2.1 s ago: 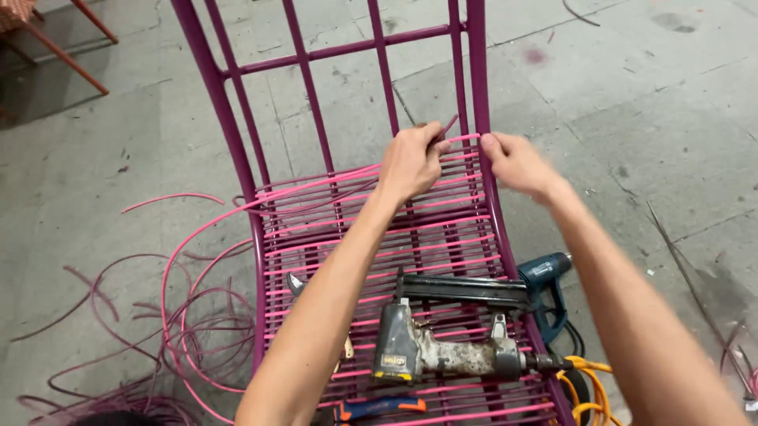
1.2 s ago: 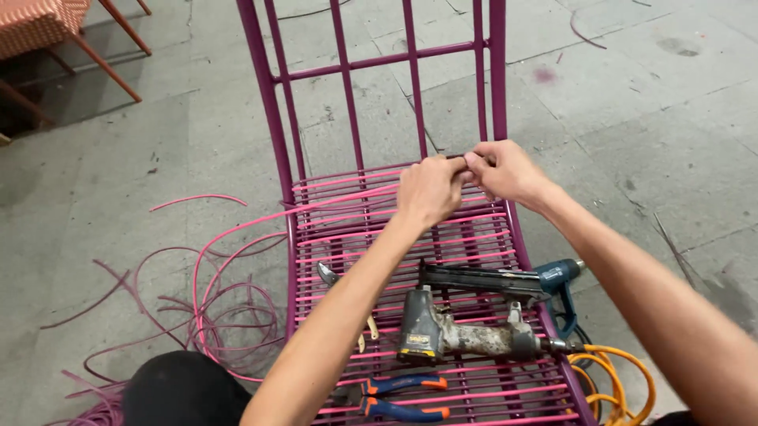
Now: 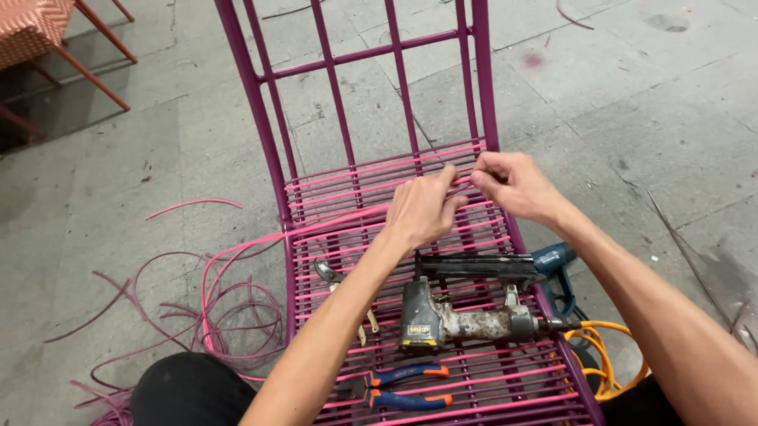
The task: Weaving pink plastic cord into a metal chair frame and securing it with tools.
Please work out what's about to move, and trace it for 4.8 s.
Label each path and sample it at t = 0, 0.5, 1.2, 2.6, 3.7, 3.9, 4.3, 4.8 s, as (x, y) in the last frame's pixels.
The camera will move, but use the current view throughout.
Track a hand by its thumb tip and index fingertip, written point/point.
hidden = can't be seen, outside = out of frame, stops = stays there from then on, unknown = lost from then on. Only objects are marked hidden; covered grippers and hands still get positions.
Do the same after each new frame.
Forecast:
bunch of pink and purple plastic cords: (310, 228) (314, 215) (299, 204) (308, 170) (313, 185) (316, 172) (326, 184) (336, 175)
left hand: (461, 193)/(450, 183) (441, 176)/(433, 183) (440, 182)/(428, 182) (400, 170)/(411, 155) (454, 171)/(451, 170) (450, 176)/(448, 172) (458, 171)/(461, 161) (459, 154)/(466, 146)
right hand: (473, 176)/(480, 184) (468, 165)/(459, 170) (459, 180)/(466, 184) (506, 169)/(505, 164) (470, 174)/(480, 174) (465, 175)/(479, 177) (476, 165)/(479, 161) (479, 157)/(482, 148)

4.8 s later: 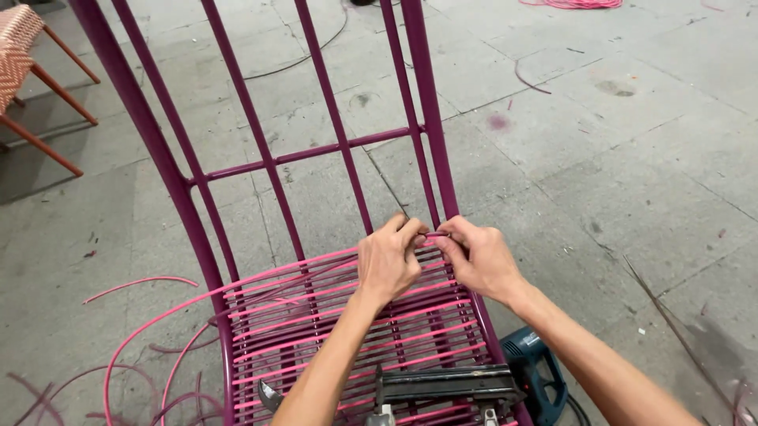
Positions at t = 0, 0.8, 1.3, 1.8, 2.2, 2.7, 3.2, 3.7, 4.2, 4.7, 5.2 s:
bunch of pink and purple plastic cords: (272, 273) (278, 279) (271, 275) (275, 279) (279, 272) (279, 275) (280, 274) (268, 276) (260, 271) (272, 254) (293, 262)
cream-handled pruning shears: (272, 400) (272, 400) (272, 400) (272, 400) (272, 400) (272, 400) (272, 400) (272, 400) outside (337, 383) (476, 283)
pneumatic staple gun: (441, 405) (441, 405) (441, 405) (441, 405) (441, 405) (441, 405) (450, 396) (446, 386) stops
left hand: (416, 240)/(423, 232) (415, 246)/(428, 227) (418, 240)/(429, 231) (413, 243)/(426, 232) (422, 235)/(428, 229) (416, 242)/(422, 235) (417, 240)/(425, 234) (418, 233)/(426, 230) (413, 231)/(419, 229) (409, 225)/(411, 222) (438, 239)/(439, 234)
right hand: (439, 241)/(441, 231) (450, 230)/(452, 212) (450, 231)/(444, 220) (449, 229)/(443, 228) (445, 226)/(444, 222) (487, 334)/(485, 315) outside/(465, 402) outside/(456, 400) outside (361, 413)/(347, 373) (460, 292)/(458, 286)

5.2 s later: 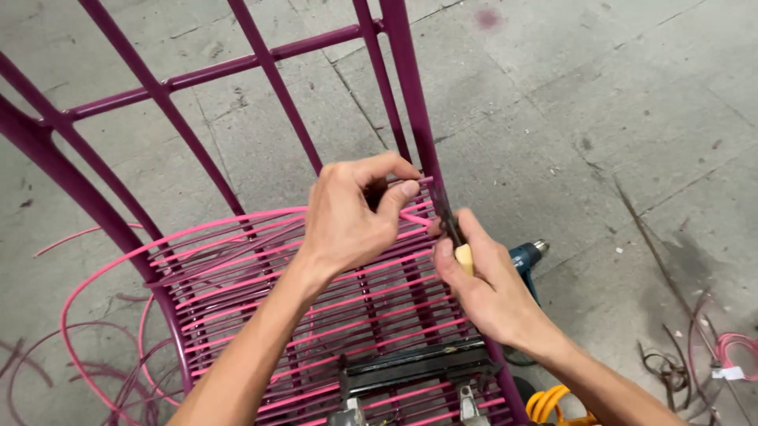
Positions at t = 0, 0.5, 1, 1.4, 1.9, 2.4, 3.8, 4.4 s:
cream-handled pruning shears: (455, 234) (454, 236) (448, 264) (392, 326) stops
left hand: (410, 185)/(412, 177) (418, 195)/(421, 186) (405, 190)/(410, 182) (384, 189)/(399, 180) (390, 189)/(402, 179) (391, 169)/(393, 159) (387, 175)/(408, 153) (385, 181)/(403, 166)
right hand: (436, 246)/(435, 236) (436, 239)/(440, 245) (420, 264)/(441, 266) (383, 294)/(391, 271) (422, 179)/(432, 178) (434, 158)/(426, 142) (439, 200)/(425, 158) (441, 202)/(422, 160)

